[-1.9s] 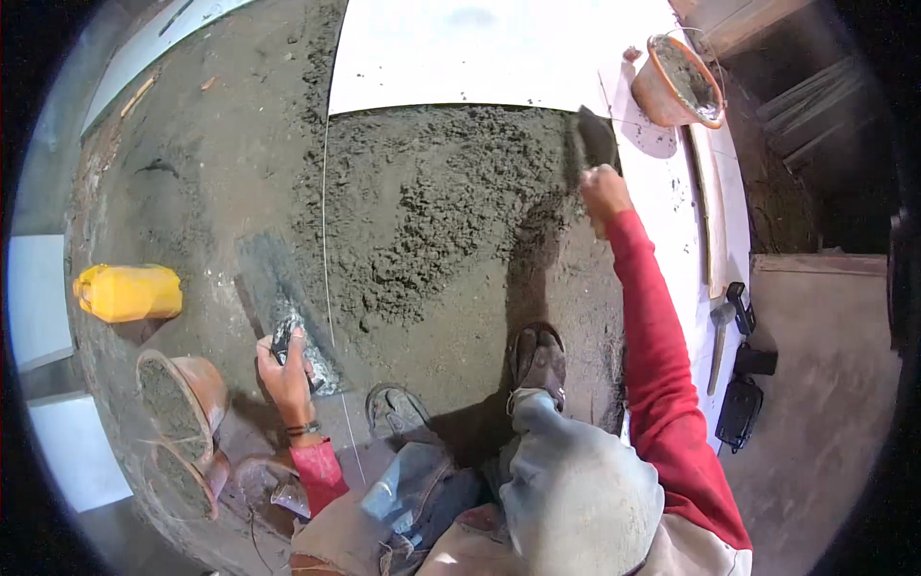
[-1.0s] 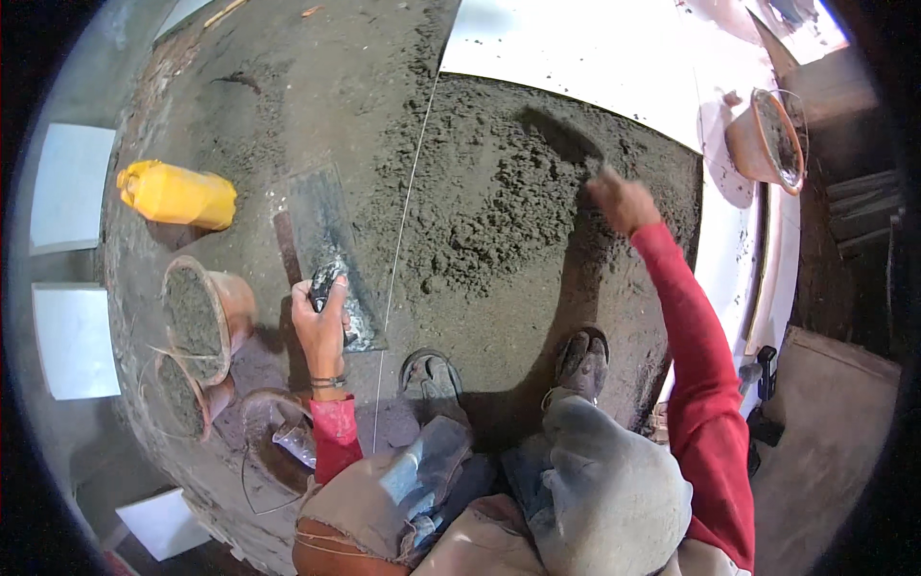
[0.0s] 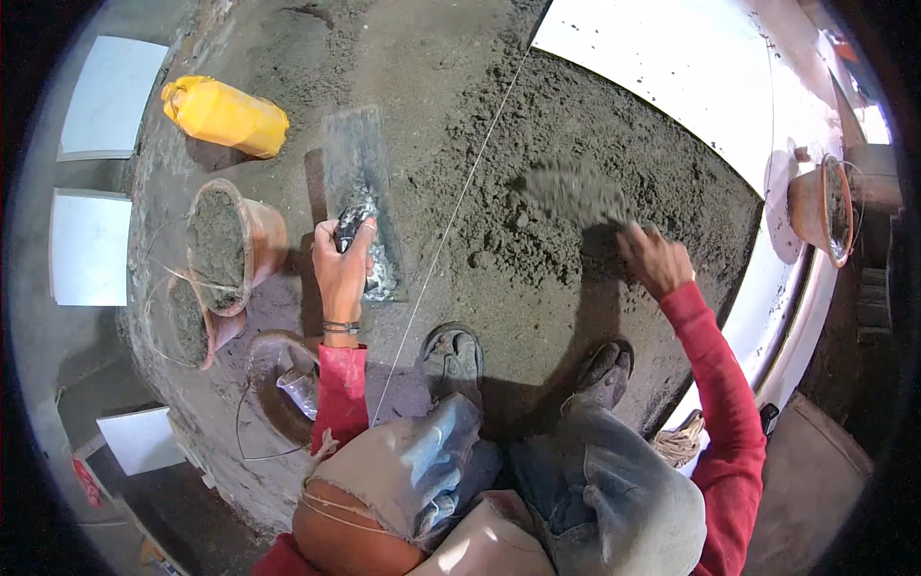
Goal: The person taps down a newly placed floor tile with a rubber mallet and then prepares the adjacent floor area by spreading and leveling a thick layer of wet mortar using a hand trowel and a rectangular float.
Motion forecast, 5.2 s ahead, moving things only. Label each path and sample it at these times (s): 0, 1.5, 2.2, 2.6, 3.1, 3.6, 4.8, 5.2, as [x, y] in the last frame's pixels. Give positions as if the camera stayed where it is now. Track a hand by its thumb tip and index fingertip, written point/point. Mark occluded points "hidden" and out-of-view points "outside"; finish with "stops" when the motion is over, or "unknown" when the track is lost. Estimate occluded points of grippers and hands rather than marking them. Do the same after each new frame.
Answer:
pointed trowel with wooden handle: [593, 204] [880, 362] [652, 243] [702, 315] [578, 221] [569, 207] [163, 200] [119, 228]
rectangular float with black handle: [360, 206] [352, 132] [349, 147] stops
orange mortar bucket with worn pale sides: [233, 245] [233, 245] [233, 245] [233, 245] [233, 245] [233, 245] [224, 245] [219, 287]
left hand: [370, 224]/[355, 228] [340, 136]/[315, 136] [419, 101]/[404, 69] [468, 261]/[461, 244] [371, 435]/[366, 414] [326, 476]/[341, 473] [271, 455]/[289, 441] [357, 376]/[408, 351]
right hand: [626, 242]/[637, 231] [856, 330]/[852, 313] [640, 256]/[623, 270] [698, 335]/[681, 347] [603, 241]/[608, 245] [617, 240]/[622, 226] [163, 220]/[184, 207] [141, 257]/[144, 239]

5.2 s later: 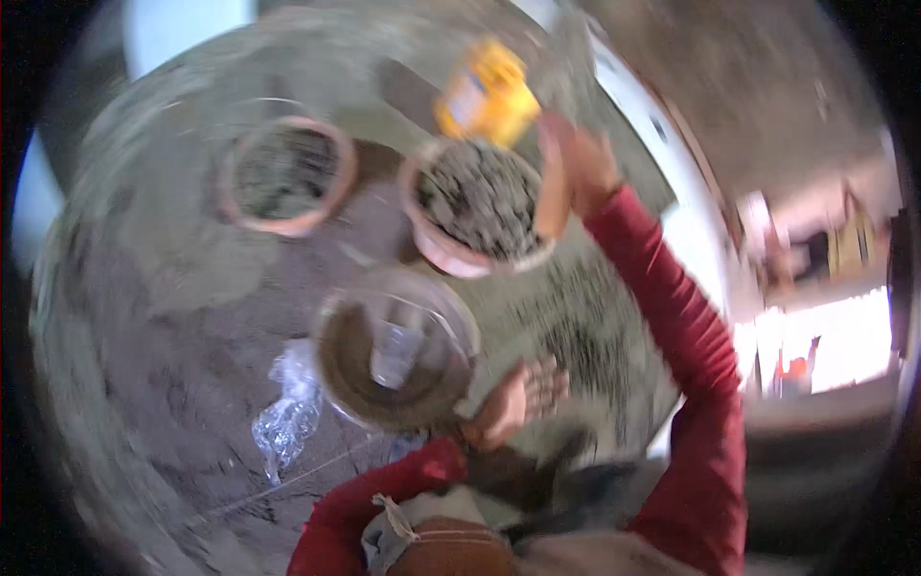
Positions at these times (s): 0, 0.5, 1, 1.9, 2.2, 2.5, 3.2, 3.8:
pointed trowel with wooden handle: [564, 108] [773, 418] [693, 431] [691, 405] [724, 365] [663, 421] [653, 398] [610, 421]
orange mortar bucket with worn pale sides: [475, 206] [617, 418] [644, 393] [670, 348] [670, 300] [654, 225] [650, 241] [650, 241]
left hand: [521, 359]/[552, 363] [571, 394]/[592, 399] [669, 376]/[649, 356] [633, 390]/[645, 336] [651, 288]/[633, 279] [629, 222]/[611, 199] [586, 189]/[562, 184] [616, 251]/[596, 237]
right hand: [540, 134]/[527, 122] [779, 411]/[762, 395] [688, 429]/[676, 423] [690, 397]/[682, 390] [714, 372]/[693, 376] [653, 441]/[654, 451] [635, 423]/[639, 428] [607, 440]/[616, 436]

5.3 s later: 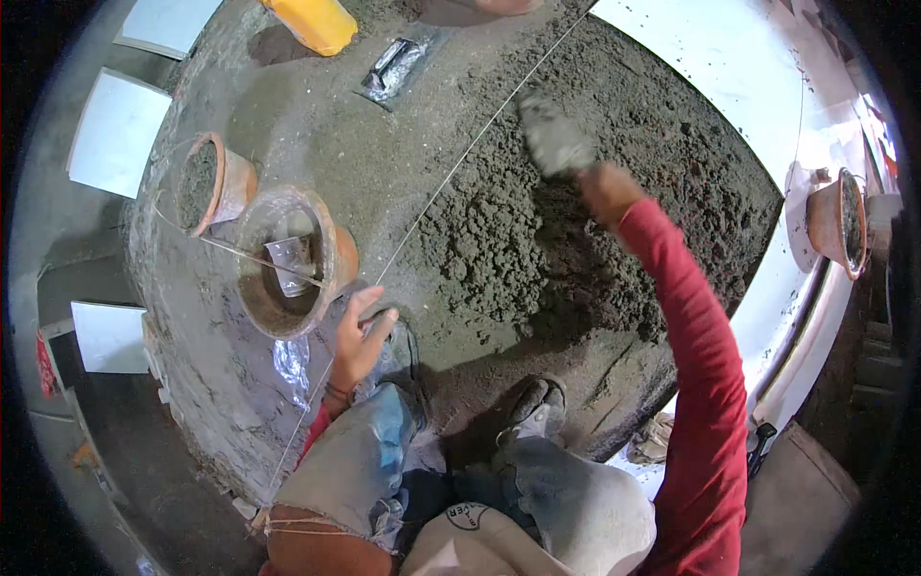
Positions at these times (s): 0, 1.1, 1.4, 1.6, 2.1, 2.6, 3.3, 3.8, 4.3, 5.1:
pointed trowel with wooden handle: [564, 147] [741, 207] [659, 297] [641, 341] [729, 261] [736, 272] [731, 203] [740, 228] [769, 231] [747, 234]
left hand: [391, 317]/[384, 295] [345, 374]/[346, 348] [379, 340]/[383, 309] [364, 338]/[368, 308] [329, 408]/[343, 330] [336, 422]/[355, 368] [328, 393]/[345, 342] [340, 419]/[358, 362] [376, 411]/[389, 353] [374, 387]/[387, 342]
right hand: [579, 180]/[584, 186] [738, 237]/[740, 244] [674, 332]/[671, 333] [649, 375]/[654, 375] [718, 285]/[718, 296] [733, 284]/[720, 303] [736, 232]/[744, 236] [739, 249]/[744, 265] [767, 253]/[768, 254] [729, 236]/[728, 244]

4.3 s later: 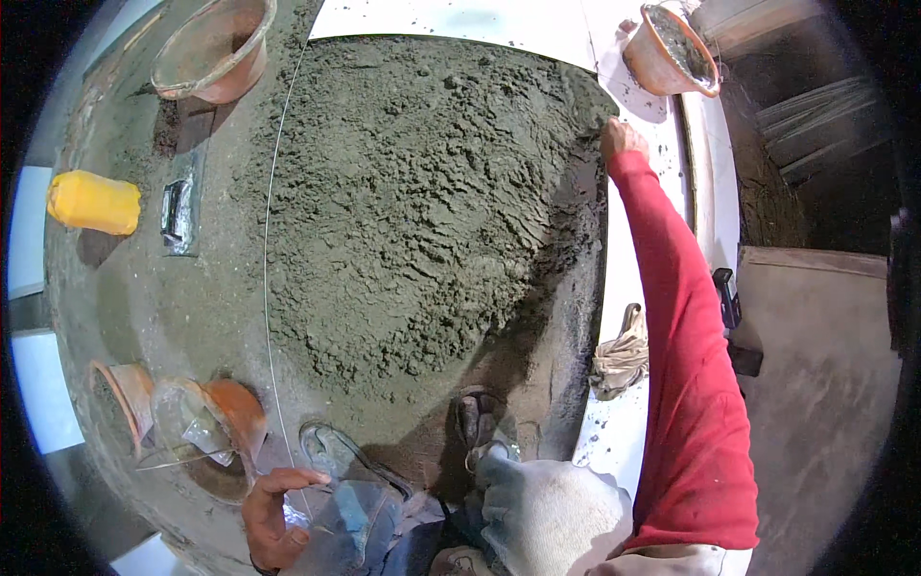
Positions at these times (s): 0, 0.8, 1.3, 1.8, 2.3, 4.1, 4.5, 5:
pointed trowel with wooden handle: [599, 112] [581, 129] [521, 100] [479, 116] [364, 250] [507, 306] [422, 300] [435, 400]
rectangular float with black handle: [181, 202] [181, 202] [181, 202] [181, 202] [181, 202] [345, 180] [320, 203] [214, 145]
left hand: [309, 539]/[300, 481] [300, 519]/[295, 471] [286, 541]/[295, 473] outside/[308, 566] [250, 511]/[241, 481] [387, 279]/[394, 229] [353, 293]/[353, 239] [256, 202]/[255, 191]
right hand: [609, 134]/[611, 133] [564, 143]/[568, 150] [517, 127]/[518, 125] [493, 152]/[501, 154] [397, 265]/[410, 260] [492, 371]/[508, 356] [433, 378]/[448, 355] [483, 420]/[476, 419]

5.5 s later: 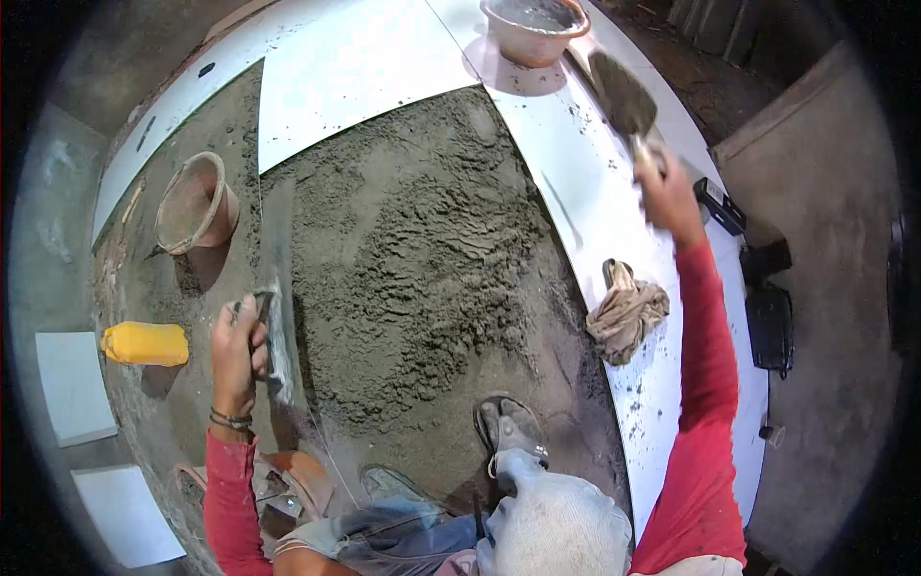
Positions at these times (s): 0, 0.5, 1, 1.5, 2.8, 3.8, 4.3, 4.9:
pointed trowel with wooden handle: [630, 115] [556, 8] [590, 40] [668, 106] stops
rectangular float with black handle: [278, 302] [268, 344] [270, 342] [327, 297] [541, 281] [463, 284] [500, 128] [454, 155]
orange bucket of wet cement: [534, 27] [533, 23] [560, 49] [625, 106] stops
left hand: [244, 297]/[250, 316] [242, 351]/[246, 366] [244, 346]/[250, 358] [290, 305]/[297, 321] [384, 564]/[389, 519] [361, 541]/[364, 495] [346, 545]/[343, 497] [308, 526]/[301, 485]
right hand: [639, 164]/[642, 152] [585, 4]/[574, 11] [627, 43]/[611, 60] [708, 119]/[698, 119] [520, 284]/[539, 293] [456, 304]/[480, 300] [485, 146]/[503, 155] [421, 184]/[443, 191]

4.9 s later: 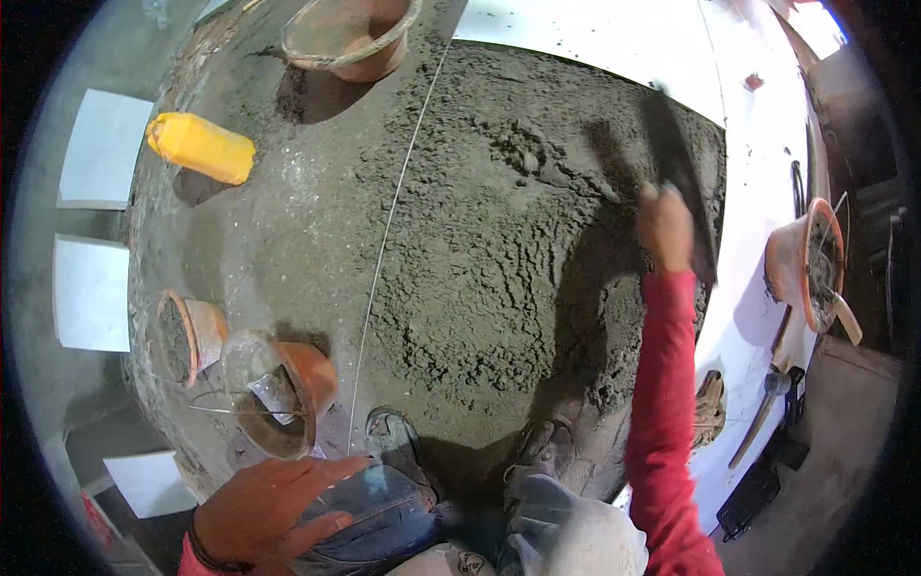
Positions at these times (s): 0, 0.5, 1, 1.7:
rectangular float with black handle: [681, 184] [571, 135] [539, 135] [547, 57]
left hand: [353, 525]/[356, 465] [312, 548]/[299, 489] stops
right hand: [639, 187]/[646, 206] [499, 153]/[522, 147] [545, 166]/[566, 158] [536, 70]/[562, 74]

